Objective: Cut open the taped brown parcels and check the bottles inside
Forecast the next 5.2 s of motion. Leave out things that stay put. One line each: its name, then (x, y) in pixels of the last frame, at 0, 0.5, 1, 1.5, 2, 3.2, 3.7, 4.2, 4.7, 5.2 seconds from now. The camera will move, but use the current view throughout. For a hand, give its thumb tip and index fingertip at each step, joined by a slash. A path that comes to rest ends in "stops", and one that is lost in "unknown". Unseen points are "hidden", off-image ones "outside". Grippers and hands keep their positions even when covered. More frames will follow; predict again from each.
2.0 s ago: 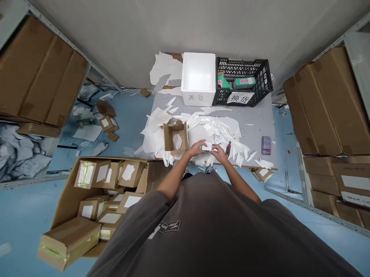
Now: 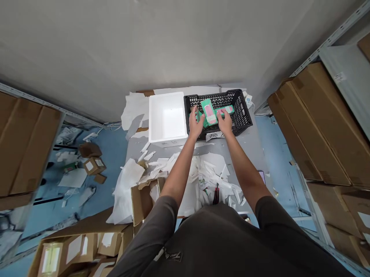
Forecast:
open small cardboard box: (147, 200) (147, 200) (148, 198) (153, 202) (263, 231) hidden hidden hidden hidden hidden
left hand: (203, 114)/(196, 105) (161, 177)/(159, 166) (154, 223)/(156, 213) (155, 226)/(160, 222) (250, 256)/(252, 256) (259, 231)/(265, 220) (253, 203)/(252, 191) (260, 190)/(255, 179) (257, 189)/(253, 178) (255, 188)/(250, 177)
right hand: (217, 111)/(218, 108) (189, 161)/(191, 149) (158, 222)/(152, 214) (169, 219)/(166, 218) (266, 262)/(265, 260) (288, 246)/(296, 236) (282, 212)/(287, 202) (280, 192)/(282, 182) (275, 189)/(277, 179) (270, 187)/(271, 178)

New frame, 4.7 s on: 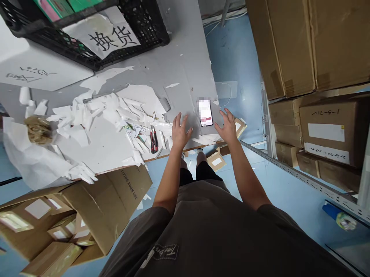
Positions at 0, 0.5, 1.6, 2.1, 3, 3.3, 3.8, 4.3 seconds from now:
left hand: (193, 127)/(188, 115) (190, 126)/(184, 113) (179, 127)/(172, 112) (161, 138)/(149, 124) (84, 185)/(61, 174) (118, 164)/(103, 148) (190, 128)/(183, 113) (193, 120)/(186, 108)
right hand: (215, 122)/(218, 109) (211, 122)/(213, 110) (216, 125)/(220, 109) (210, 131)/(214, 112) (120, 172)/(110, 155) (164, 157)/(168, 137) (209, 127)/(214, 110) (210, 118)/(213, 102)

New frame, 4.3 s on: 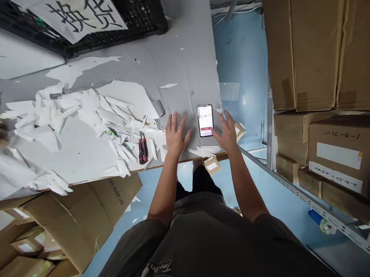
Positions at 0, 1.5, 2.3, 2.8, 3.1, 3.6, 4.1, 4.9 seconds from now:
taped brown parcel: (53, 244) (53, 244) (53, 244) (66, 238) (73, 236) (48, 254) outside (61, 170)
left hand: (192, 131)/(185, 116) outside outside (67, 239)/(55, 238) (73, 244)/(61, 245) (50, 263)/(39, 266) outside (68, 189)/(31, 179)
right hand: (212, 128)/(217, 111) outside outside (46, 249)/(28, 253) (68, 240)/(54, 242) (55, 254)/(38, 257) outside (79, 182)/(69, 173)

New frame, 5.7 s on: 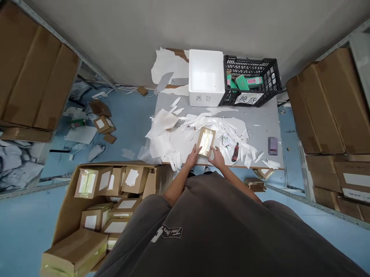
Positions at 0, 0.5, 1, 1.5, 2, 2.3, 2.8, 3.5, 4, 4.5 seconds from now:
red and black utility knife: (235, 152) (235, 152) (235, 152) (235, 152) (235, 152) (235, 152) (235, 152) (235, 152) (237, 151) (236, 140)
left hand: (198, 156)/(202, 146) (204, 143)/(204, 135) (204, 146)/(204, 136) (203, 138)/(199, 128) (207, 158)/(204, 143) (205, 140)/(202, 131) (207, 150)/(204, 136) (203, 150)/(204, 131) (206, 153)/(205, 131) (208, 154)/(205, 131)
right hand: (209, 158)/(211, 147) (214, 145)/(216, 137) (215, 146)/(218, 136) (213, 137)/(214, 129) (213, 157)/(212, 146) (216, 140)/(215, 132) (215, 151)/(216, 139) (216, 144)/(218, 135) (236, 151)/(238, 151) (234, 140)/(236, 136)

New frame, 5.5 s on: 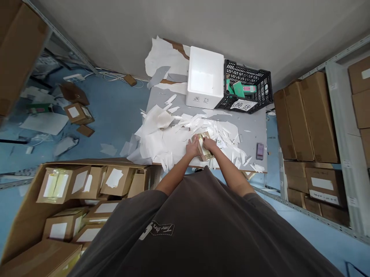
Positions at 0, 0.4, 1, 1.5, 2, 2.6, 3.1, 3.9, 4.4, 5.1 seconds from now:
taped brown parcel: (203, 146) (205, 146) (206, 145) (202, 148) (202, 153) stops
red and black utility knife: (205, 140) (216, 165) (221, 155) (221, 151) (222, 159) (225, 166) (228, 170) (222, 160) (230, 157) (219, 151)
left hand: (203, 158)/(200, 135) (203, 157)/(200, 136) (206, 156)/(209, 144) (207, 160)/(210, 153) (207, 164)/(208, 156) (207, 165)/(208, 157) (210, 158)/(209, 148) (209, 155)/(206, 146) (208, 155)/(206, 147) (206, 155)/(202, 146)
right hand: (203, 144)/(205, 141) (211, 164)/(210, 163) (215, 152)/(219, 154) (213, 149)/(218, 147) (217, 159)/(219, 161) (215, 161)/(218, 163) (222, 163)/(223, 166) (218, 159)/(217, 157) (229, 157)/(230, 157) (211, 148)/(217, 146)

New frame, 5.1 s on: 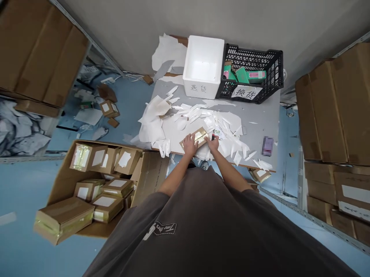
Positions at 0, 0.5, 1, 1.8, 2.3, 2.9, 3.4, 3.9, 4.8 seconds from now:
red and black utility knife: (213, 141) (214, 148) (217, 143) (222, 160) (214, 150) (214, 148) (230, 142) (223, 146) (216, 146)
left hand: (198, 144)/(195, 135) (196, 151)/(203, 148) (198, 151)/(201, 143) (202, 144)/(203, 134) (204, 142)/(202, 133) (204, 144)/(202, 135) (203, 141)/(202, 135) stops
right hand: (205, 137)/(212, 137) (206, 146)/(214, 144) (211, 138)/(213, 139) (216, 152)/(218, 156) (211, 150)/(213, 149) (212, 148)/(213, 146) (227, 143)/(228, 143) (226, 141)/(224, 145) (208, 144)/(214, 144)

